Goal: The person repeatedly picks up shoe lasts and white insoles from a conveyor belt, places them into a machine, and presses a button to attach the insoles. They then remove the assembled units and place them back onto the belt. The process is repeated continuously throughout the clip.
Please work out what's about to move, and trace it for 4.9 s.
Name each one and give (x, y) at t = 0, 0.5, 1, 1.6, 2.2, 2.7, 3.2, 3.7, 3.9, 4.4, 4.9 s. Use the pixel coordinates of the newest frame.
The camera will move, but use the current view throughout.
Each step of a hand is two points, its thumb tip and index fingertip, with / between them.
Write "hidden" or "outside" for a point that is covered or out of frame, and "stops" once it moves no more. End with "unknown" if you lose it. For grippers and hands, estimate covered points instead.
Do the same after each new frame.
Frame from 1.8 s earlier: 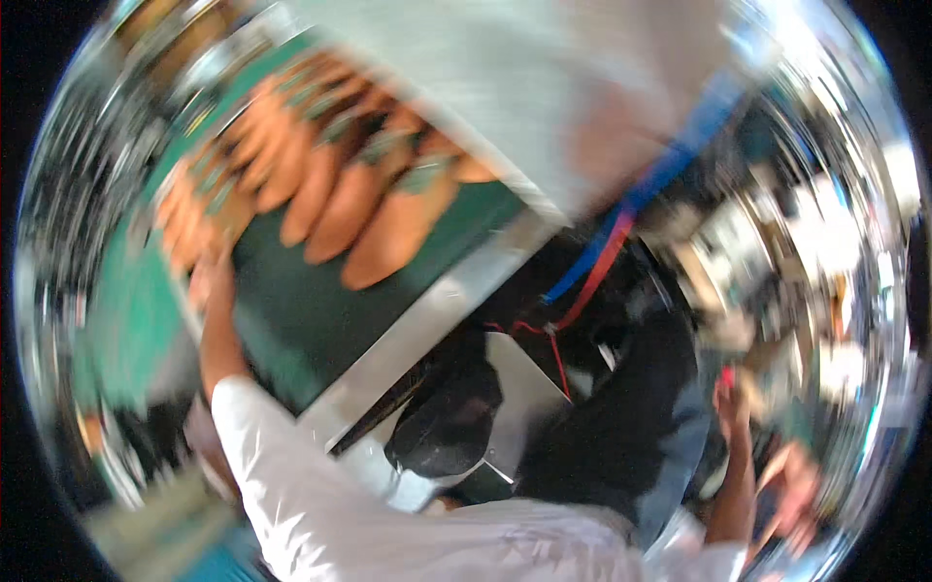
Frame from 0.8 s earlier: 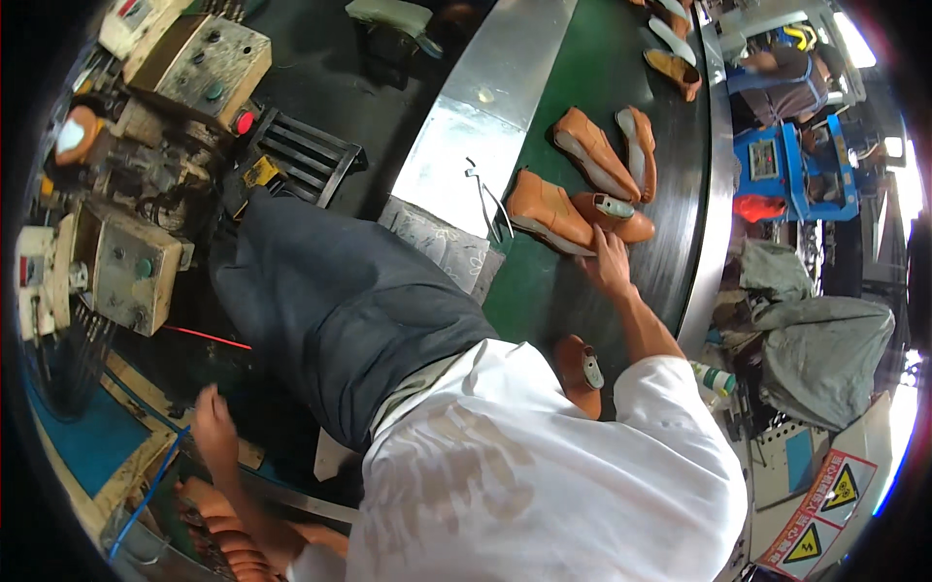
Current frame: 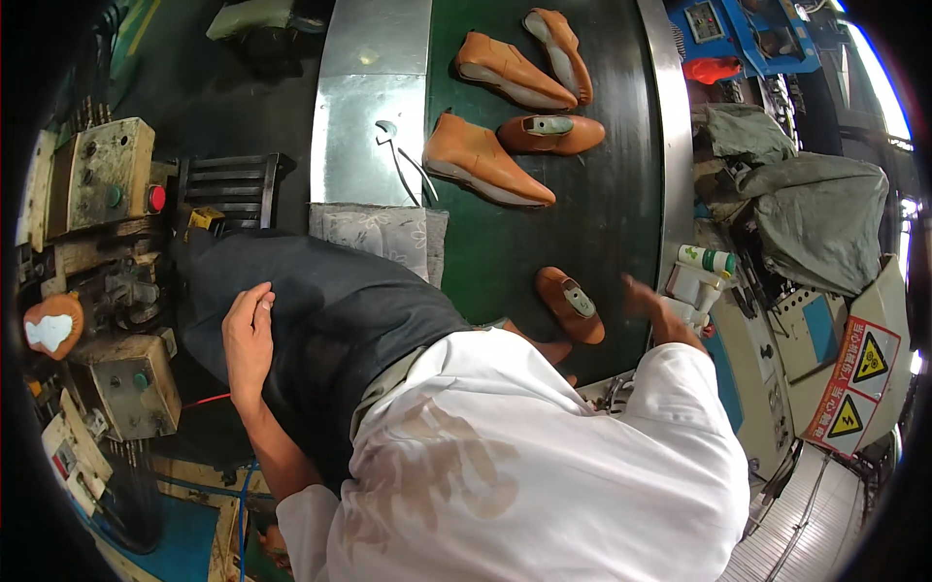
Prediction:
tan shoe on a last with white insole: hidden (559, 387) (559, 387) (559, 387) (527, 369) (505, 288) (215, 335) (220, 358) (210, 340) (180, 345) hidden
tan shoe on a last with white insole: (533, 343) (533, 343) (533, 343) (527, 234) (512, 217) stops
tan shoe on a last with white insole: (569, 304) (527, 246) (541, 176) stops
left hand: (264, 301)/(267, 288) (273, 297)/(276, 284) (271, 286)/(277, 273) (282, 276)/(289, 264) (285, 287)/(293, 274) (338, 255)/(344, 237) (196, 256)/(186, 239) (194, 334)/(184, 321) (189, 308)/(187, 299) (168, 312)/(170, 309) (53, 354)/(56, 332)
right hand: (614, 302)/(614, 270) (519, 246)/(539, 231) (581, 370)/(589, 329) (540, 276)/(563, 254) (538, 388)/(547, 363) (518, 312)/(536, 293) (334, 305)/(351, 257) (291, 310)/(307, 282) (286, 319)/(259, 270) (306, 316)/(244, 319) (87, 294)/(47, 331)

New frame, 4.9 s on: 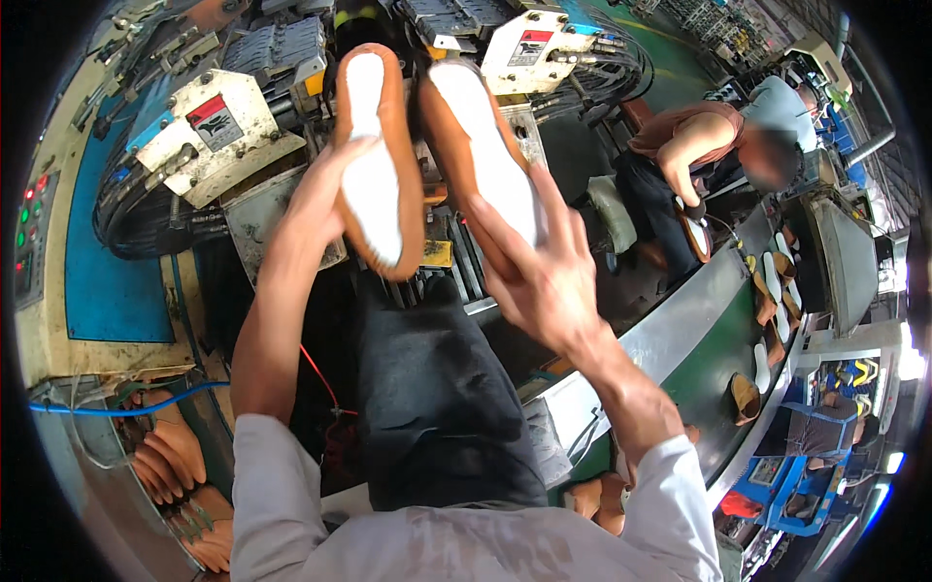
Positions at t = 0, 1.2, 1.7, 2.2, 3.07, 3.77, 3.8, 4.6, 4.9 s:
tan shoe on a last with white insole: (376, 163) (340, 396) (352, 355) (342, 350) outside hidden hidden hidden hidden
tan shoe on a last with white insole: (482, 163) (395, 131) (366, 54) (362, 31) (384, 74) stops
tan shoe on a last with white insole: (576, 505) (576, 505) (576, 505) (576, 505) (576, 505) (576, 505) (576, 505) (560, 520) (574, 447)
left hand: (375, 140)/(380, 131) (299, 417)/(344, 374) (321, 367)/(358, 345) (312, 356)/(342, 333) (287, 579)/outside (222, 533)/(209, 524) (219, 524)/(205, 514) (517, 437)/(531, 426) (597, 434)/(615, 408)
right hand: (503, 269)/(476, 206) (394, 200)/(378, 147) (363, 96)/(353, 59) (360, 77)/(353, 36) (521, 273)/(518, 266) (687, 386)/(691, 390) (691, 415)/(692, 419) (546, 540)/(568, 527) (567, 480)/(585, 455)

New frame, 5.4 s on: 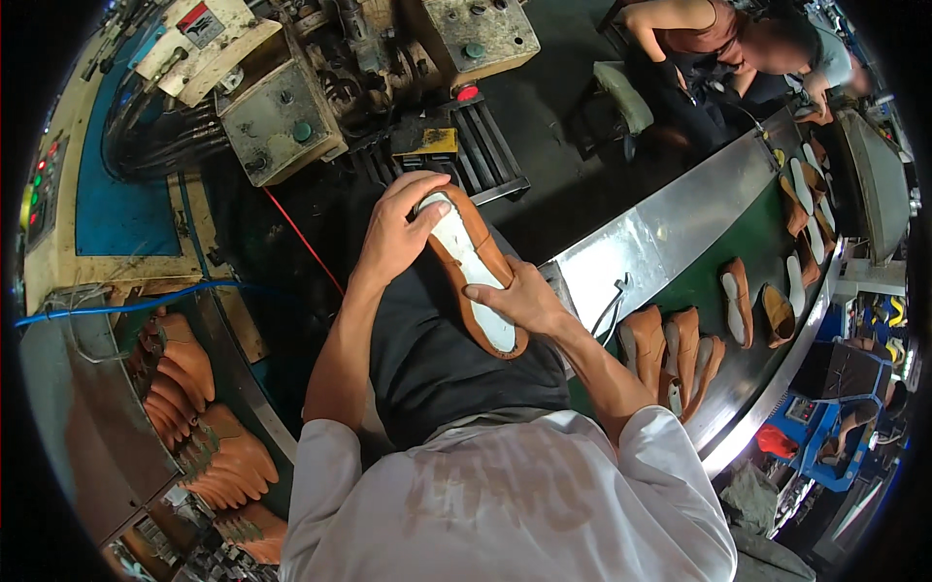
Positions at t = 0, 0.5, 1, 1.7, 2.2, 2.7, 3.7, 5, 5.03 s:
tan shoe on a last with white insole: outside outside outside (364, 9) (251, 59) (262, 221) (316, 172) (284, 512) (287, 517)
tan shoe on a last with white insole: (470, 271) (484, 249) (475, 235) (539, 100) outside outside outside outside outside
left hand: (442, 199)/(444, 183) (454, 177)/(458, 168) (430, 161)/(435, 155) outside/(342, 13) (199, 130)/(285, 90) (230, 261)/(292, 220) (284, 207)/(344, 196) (321, 516)/(298, 507) (317, 518)/(297, 511)
right hand: (470, 295)/(486, 273) (483, 324)/(502, 252) (486, 320)/(467, 276) (547, 196)/(536, 131) (388, 31)/outside (363, 51)/(351, 7) outside (495, 129)/(495, 131) (491, 132)/(489, 135)

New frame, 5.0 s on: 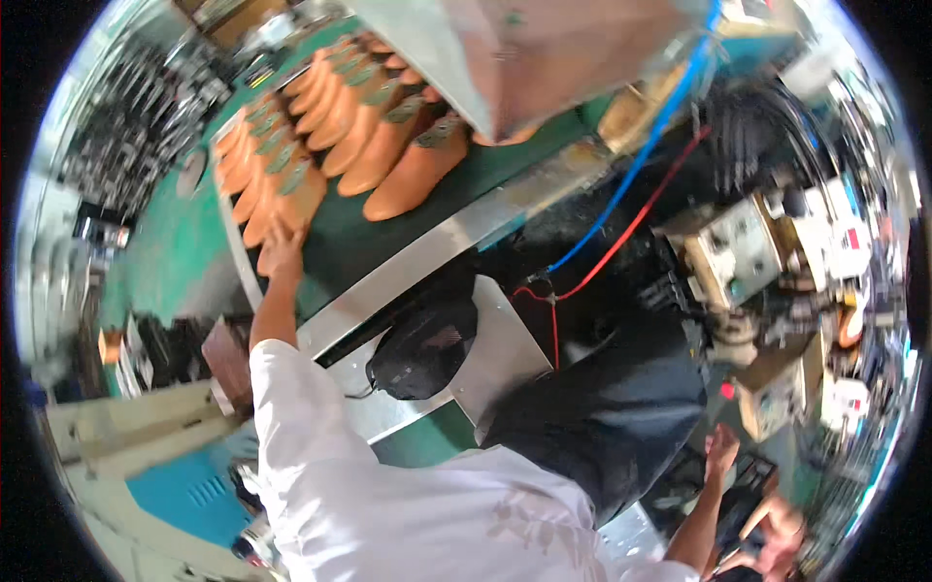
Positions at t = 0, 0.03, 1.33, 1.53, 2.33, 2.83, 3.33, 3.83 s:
tan shoe on a last with white insole: hidden hidden (436, 523) (469, 526) (649, 473) (644, 472) (636, 472) (653, 484)
left hand: (287, 253)/(295, 221) (283, 246)/(288, 219) (660, 454)/(659, 451) (660, 472)/(660, 471) (720, 461)/(718, 455) (703, 440)/(711, 437) (698, 445)/(710, 443) (700, 446)/(702, 445)
right hand: (718, 424)/(714, 422) (717, 423)/(713, 420) (455, 538)/(458, 556) (486, 547)/(479, 553) (672, 483)/(659, 461) (698, 458)/(696, 453) (689, 465)/(690, 455) (679, 464)/(697, 465)

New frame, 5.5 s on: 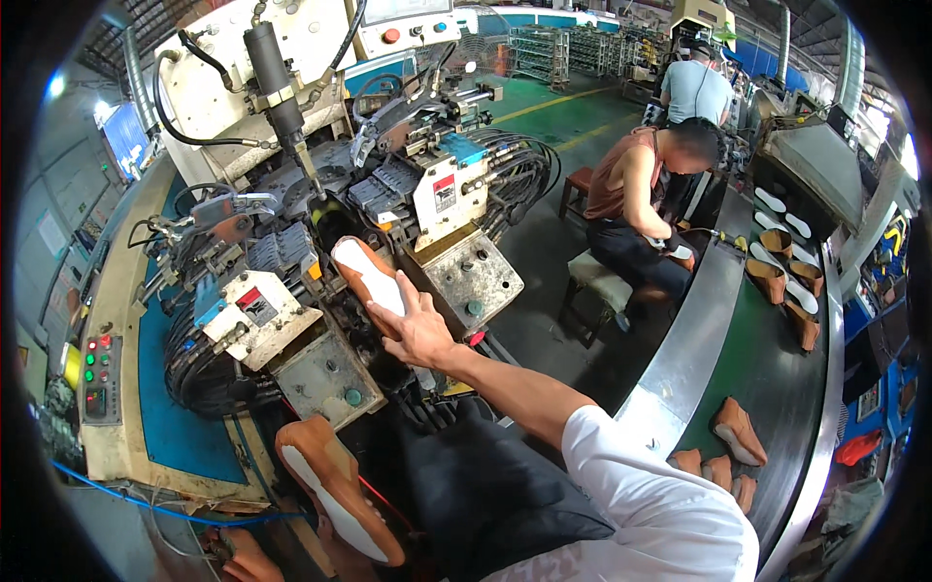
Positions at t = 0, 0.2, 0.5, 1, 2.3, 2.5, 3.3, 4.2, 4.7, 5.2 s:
tan shoe on a last with white insole: (338, 487) (346, 504) (363, 506) (383, 507) (402, 469) (398, 468) outside hidden hidden hidden
tan shoe on a last with white insole: (373, 287) (381, 289) (382, 283) (374, 290) (337, 236) (336, 228) (357, 254) stops
tan shoe on a last with white insole: (688, 482) (688, 482) (688, 482) (688, 482) (688, 482) (688, 482) (688, 482) (688, 482) (688, 482) (672, 498)
left hand: (324, 455)/(307, 431) (317, 507)/(322, 479) (344, 531)/(362, 502) (369, 531)/(364, 506) (389, 487)/(388, 469) (386, 487)/(383, 467) outside (379, 532)/(377, 523) (532, 471)/(539, 457) (585, 465)/(593, 450)
right hand: (391, 344)/(371, 307) (395, 347)/(378, 310) (399, 335)/(381, 296) (395, 341)/(376, 306) (337, 277)/(332, 240) (337, 269)/(330, 233) (511, 380)/(502, 368) (687, 404)/(684, 393) outside/(672, 573) (663, 508)/(683, 498)

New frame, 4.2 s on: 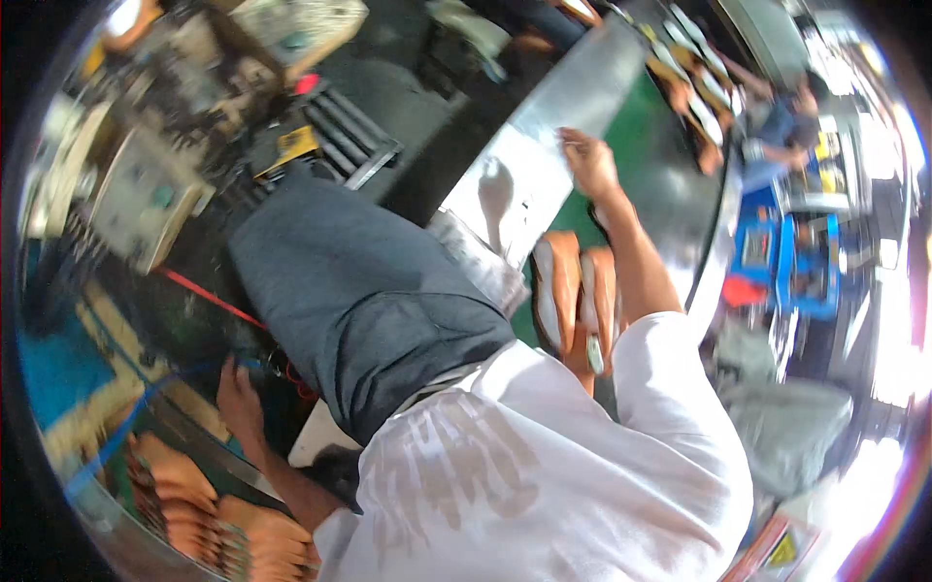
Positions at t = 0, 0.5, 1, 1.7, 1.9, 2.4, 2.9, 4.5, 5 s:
tan shoe on a last with white insole: (128, 17) (128, 17) (128, 17) (128, 17) (128, 17) (128, 17) (128, 17) (155, 272) (172, 322)
tan shoe on a last with white insole: (558, 288) (558, 288) (560, 266) (367, 260) (366, 251) (356, 209) (359, 180) (114, 37) hidden
tan shoe on a last with white insole: hidden (585, 350) (578, 368) hidden hidden hidden hidden hidden hidden
left hand: (241, 374)/(236, 362) (371, 233)/(378, 214) (441, 216)/(449, 195) (300, 207)/(296, 187) (299, 192)/(300, 174) (308, 163)/(310, 165) (182, 158)/(193, 154) (178, 323)/(183, 284) (195, 322)/(182, 297)
right hand: (568, 152)/(564, 140) (560, 374)/(571, 360) (551, 278)/(571, 269) (375, 292)/(381, 243) (377, 276)/(384, 225) (429, 263)/(375, 252) (415, 247)/(387, 197) (133, 67)/(114, 53) unknown

